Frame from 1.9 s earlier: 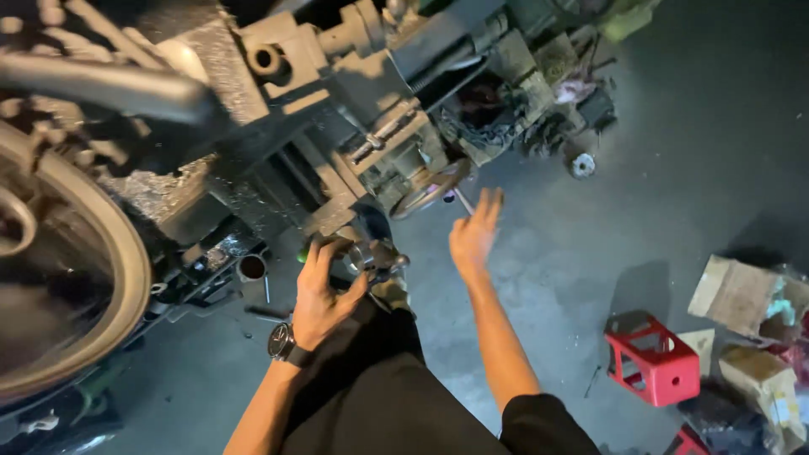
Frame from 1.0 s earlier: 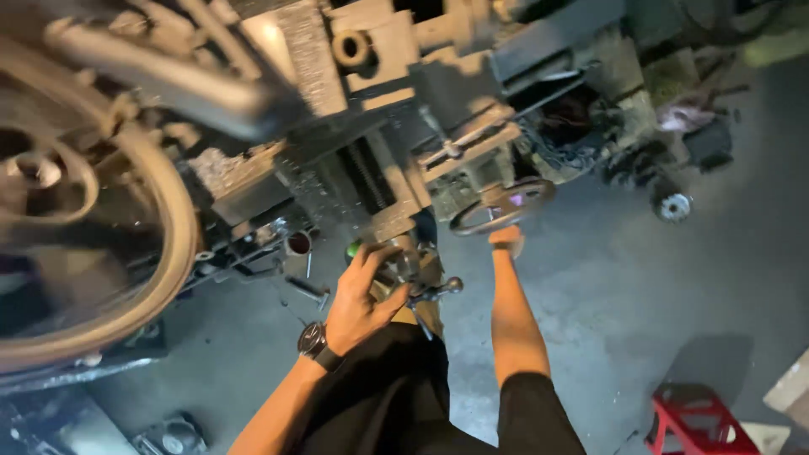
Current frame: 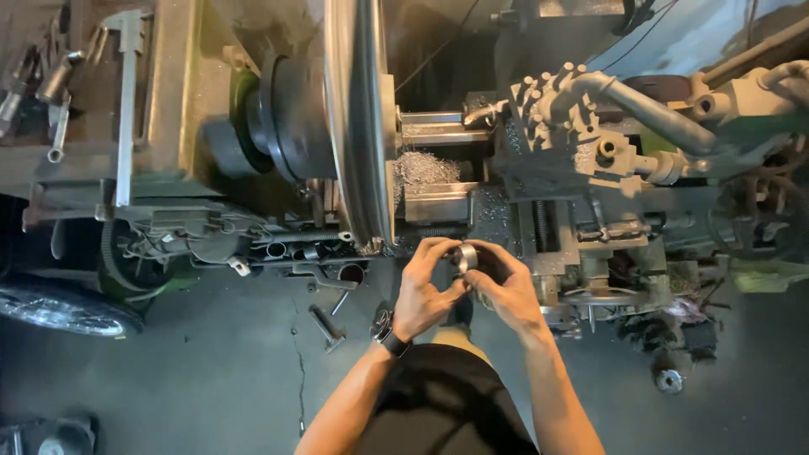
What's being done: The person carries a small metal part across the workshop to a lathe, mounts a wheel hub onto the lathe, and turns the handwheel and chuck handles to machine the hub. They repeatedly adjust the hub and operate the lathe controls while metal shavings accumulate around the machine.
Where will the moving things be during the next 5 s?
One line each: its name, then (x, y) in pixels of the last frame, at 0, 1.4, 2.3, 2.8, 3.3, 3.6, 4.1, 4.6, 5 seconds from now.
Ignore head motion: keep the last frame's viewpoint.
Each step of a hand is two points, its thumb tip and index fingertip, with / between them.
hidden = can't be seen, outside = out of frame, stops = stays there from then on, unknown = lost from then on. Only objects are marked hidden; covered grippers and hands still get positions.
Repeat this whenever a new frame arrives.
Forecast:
small metal bearing: (465, 259) (421, 165) (400, 123) (396, 126) (402, 121) stops
spoked motorcycle wheel: (360, 107) (340, 121) (341, 123) (336, 120) (342, 118) (343, 117) (339, 121) (334, 120) (331, 120)
left hand: (465, 282)/(459, 244) (382, 136)/(378, 103) (375, 162)/(392, 135) (381, 169)/(398, 145) (380, 159)/(397, 137) (381, 160)/(398, 139) (378, 165)/(397, 147) (372, 177)/(395, 155) (373, 174)/(394, 160)
right hand: (468, 275)/(467, 247) (418, 174)/(419, 157) (398, 136)/(400, 111) (396, 139)/(398, 112) (399, 135)/(403, 111) stops

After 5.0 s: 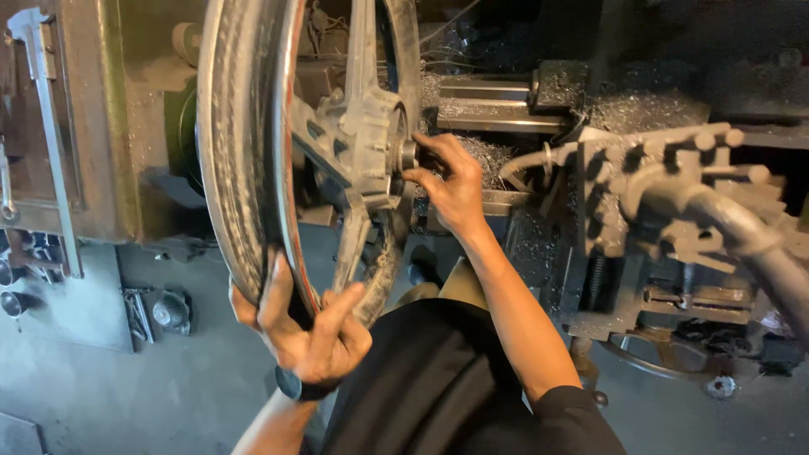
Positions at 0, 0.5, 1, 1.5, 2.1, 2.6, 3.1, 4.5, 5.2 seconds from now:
small metal bearing: (408, 154) (484, 289) hidden hidden hidden hidden (545, 409) hidden (563, 393)
spoked motorcycle wheel: (316, 145) (365, 127) stops
small dark brush: hidden hidden hidden hidden hidden hidden (761, 358) hidden (464, 138)
left hand: (328, 297)/(355, 285) (441, 382)/(444, 370) (547, 376)/(578, 357) (475, 387)/(479, 372) (278, 249)/(294, 254) (273, 235)/(286, 236) (540, 395)/(544, 396) (664, 405)/(666, 393) (580, 394)/(583, 378)
right hand: (404, 174)/(414, 135) (486, 300)/(487, 277) (736, 290)/outside (605, 303)/(635, 294) (418, 161)/(448, 128) (495, 391)/(497, 383) (766, 355)/(766, 352) unknown

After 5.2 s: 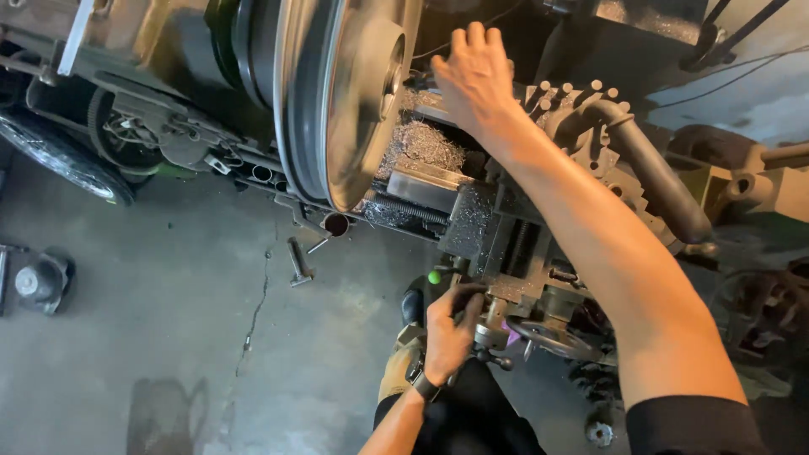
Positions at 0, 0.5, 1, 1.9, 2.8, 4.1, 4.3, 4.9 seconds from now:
small metal bearing: (465, 300) (454, 291) (451, 291) (445, 296) hidden hidden hidden (536, 354)
round lathe handwheel: (554, 339) (554, 339) (554, 339) (554, 339) (554, 339) (549, 329) (559, 327) (545, 321)
ball crank handle with dial: (487, 350) (487, 350) (487, 350) (487, 350) (487, 350) (490, 338) (500, 333) (457, 331)
small dark brush: (423, 80) (411, 78) (411, 81) hidden (612, 311) hidden hidden hidden
left hand: (478, 298)/(482, 288) (467, 290)/(471, 282) (464, 287)/(467, 279) (458, 294)/(463, 287) (581, 365)/(585, 359) (500, 340)/(470, 307) (510, 339)/(488, 307) (550, 357)/(547, 344)
right hand: (450, 72)/(447, 64) (437, 72)/(436, 67) (440, 78)/(441, 72) (472, 58)/(473, 53) (609, 308)/(610, 311) (511, 338)/(516, 335) (539, 356)/(533, 357) (515, 332)/(506, 338)

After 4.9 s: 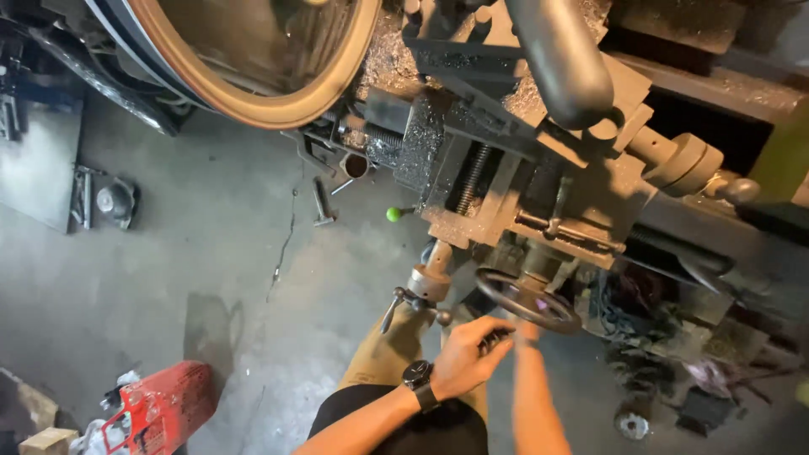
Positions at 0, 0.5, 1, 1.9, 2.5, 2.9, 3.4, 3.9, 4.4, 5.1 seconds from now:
round lathe handwheel: (527, 300) (516, 295) (513, 289) (504, 301) stops
left hand: (510, 346)/(510, 329) (511, 331)/(510, 324) (513, 281)/(498, 284) (482, 264)/(486, 271) (495, 272)/(491, 275) (483, 266)/(486, 269) (510, 277)/(495, 280) (496, 276)/(495, 281) (485, 266)/(489, 269) (508, 277)/(501, 284)
right hand: (510, 305)/(498, 311) (518, 330)/(509, 328) (510, 288)/(526, 287) (517, 306)/(536, 304) (511, 306)/(532, 298) (517, 307)/(532, 306) (507, 302)/(531, 304) (509, 305)/(536, 295) (521, 308)/(535, 303) (506, 301)/(527, 299)

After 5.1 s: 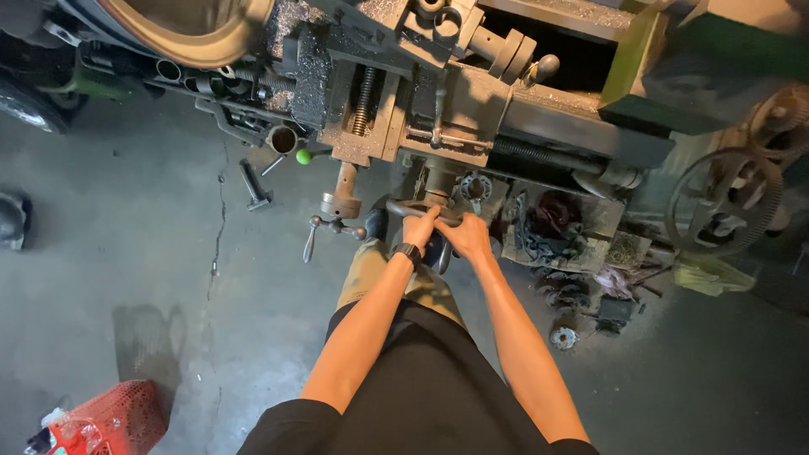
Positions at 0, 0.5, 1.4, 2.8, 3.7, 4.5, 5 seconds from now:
left hand: (436, 207)/(432, 218) (426, 206)/(425, 216) (421, 204)/(411, 214) (407, 201)/(407, 215) (366, 225)/(358, 212) (360, 230)/(316, 207) (368, 237)/(318, 202)
right hand: (435, 222)/(454, 221) (427, 223)/(454, 225) (434, 224)/(452, 232) (437, 225)/(449, 234) (417, 224)/(437, 222) (406, 218)/(439, 223) (421, 213)/(444, 218)

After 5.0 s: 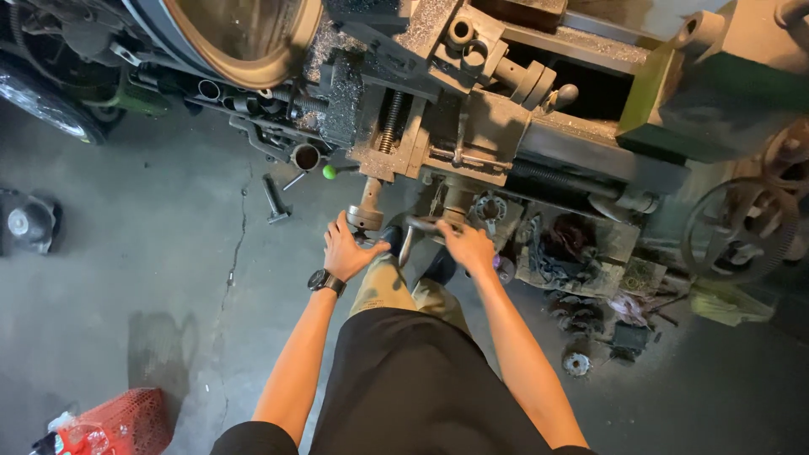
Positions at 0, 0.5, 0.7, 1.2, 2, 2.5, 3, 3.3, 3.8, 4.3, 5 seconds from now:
left hand: (387, 247)/(340, 211) (389, 247)/(344, 214) (402, 242)/(362, 203) (445, 239)/(439, 222) (465, 244)/(454, 230) (465, 244)/(460, 230) (459, 243)/(446, 227) (468, 245)/(452, 229) (473, 247)/(457, 231) (451, 243)/(439, 231) (464, 245)/(453, 231)
right hand: (439, 225)/(461, 232) (471, 224)/(479, 230) (477, 229)/(476, 228) (482, 232)/(479, 227) (471, 222)/(472, 224) (479, 230)/(480, 230) (484, 230)/(481, 232) (490, 227)/(488, 236) (483, 232)/(482, 242) (485, 233)/(481, 237) (480, 222)/(481, 229)

